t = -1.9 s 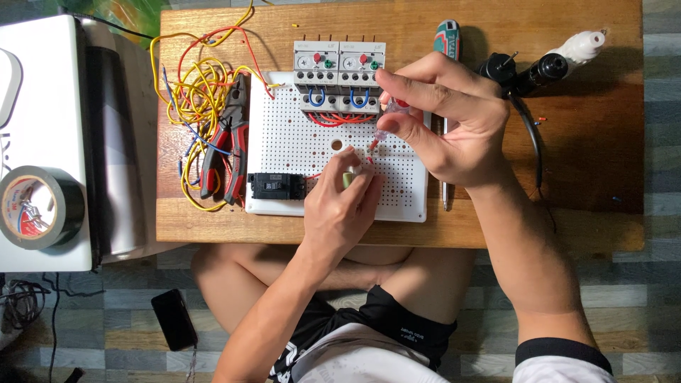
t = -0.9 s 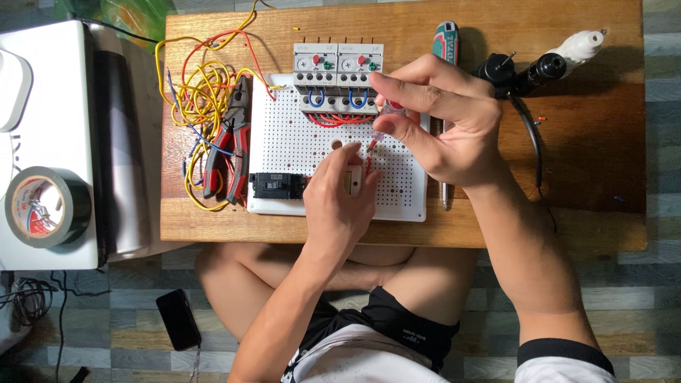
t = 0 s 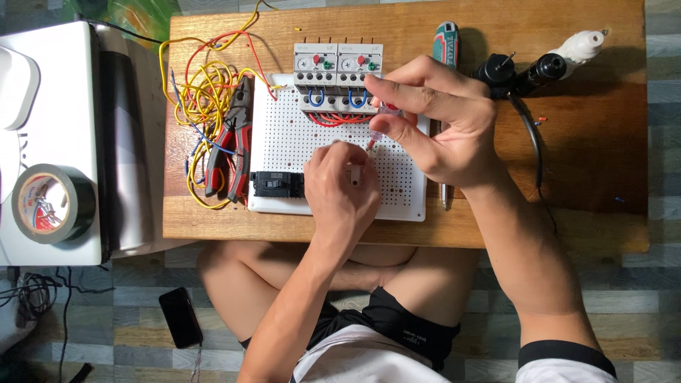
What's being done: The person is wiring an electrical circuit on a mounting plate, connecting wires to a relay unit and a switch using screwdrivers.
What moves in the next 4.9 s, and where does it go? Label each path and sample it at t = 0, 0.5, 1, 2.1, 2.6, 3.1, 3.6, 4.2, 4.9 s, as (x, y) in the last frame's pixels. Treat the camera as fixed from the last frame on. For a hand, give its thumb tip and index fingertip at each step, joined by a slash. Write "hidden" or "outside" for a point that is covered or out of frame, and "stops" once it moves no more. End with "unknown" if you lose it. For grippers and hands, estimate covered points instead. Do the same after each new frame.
small clear screwdriver with red cap: (381, 123) (381, 121) (388, 141) (378, 139) (379, 140) (380, 140) (382, 140) (384, 143) (377, 106)
left hand: (367, 165)/(365, 163) (365, 170)/(359, 167) (373, 175)/(370, 173) (366, 176)/(367, 181) (367, 173)/(370, 176) (366, 172)/(369, 175) (366, 167)/(369, 174) (374, 169)/(356, 143) (367, 170)/(340, 134)
right hand: (372, 117)/(368, 88) (367, 117)/(365, 82) (389, 158)/(377, 137) (375, 155)/(360, 134) (377, 154)/(360, 137) (378, 154)/(359, 135) (377, 156)/(365, 138) (379, 155)/(364, 135) (366, 107)/(367, 101)

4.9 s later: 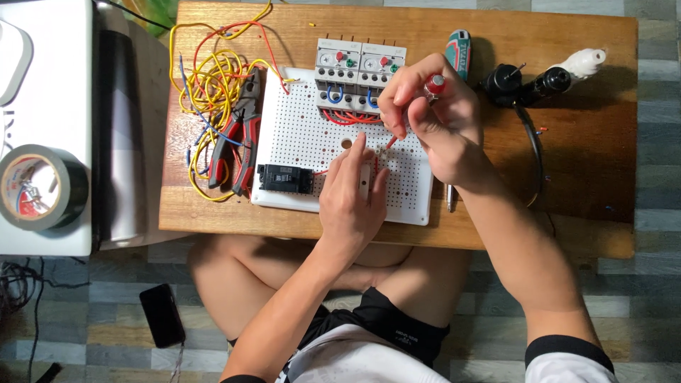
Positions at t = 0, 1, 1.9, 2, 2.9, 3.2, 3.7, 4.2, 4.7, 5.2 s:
small clear screwdriver with red cap: (418, 106) (406, 113) (399, 119) (399, 121) (397, 126) (397, 125) (396, 125) (391, 131) (385, 134) (385, 136)
right hand: (410, 106)/(406, 101) (418, 107)/(394, 79) (385, 125)/(385, 84) (382, 134)/(376, 100) (401, 131)/(398, 122) (383, 137)/(404, 118) (392, 131)/(410, 121) (392, 129)/(387, 121) (385, 133)/(384, 123) (385, 141)/(387, 132)

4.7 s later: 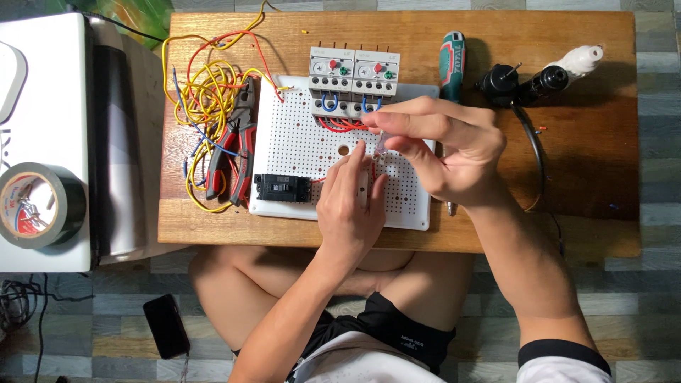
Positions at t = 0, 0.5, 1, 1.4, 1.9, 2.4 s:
small clear screwdriver with red cap: (383, 139) (382, 141) (387, 139) (393, 141) (393, 143) (398, 144)
left hand: (382, 177)/(361, 143) (382, 177)/(364, 143) (383, 178)/(370, 144) (390, 167)/(359, 124) (385, 161)/(372, 129) (388, 165)/(374, 131)
right hand: (383, 139)/(381, 129) (383, 147)/(384, 138) (368, 141)/(380, 124) (399, 146)/(406, 136) (391, 146)/(403, 140) (378, 155)/(400, 136)

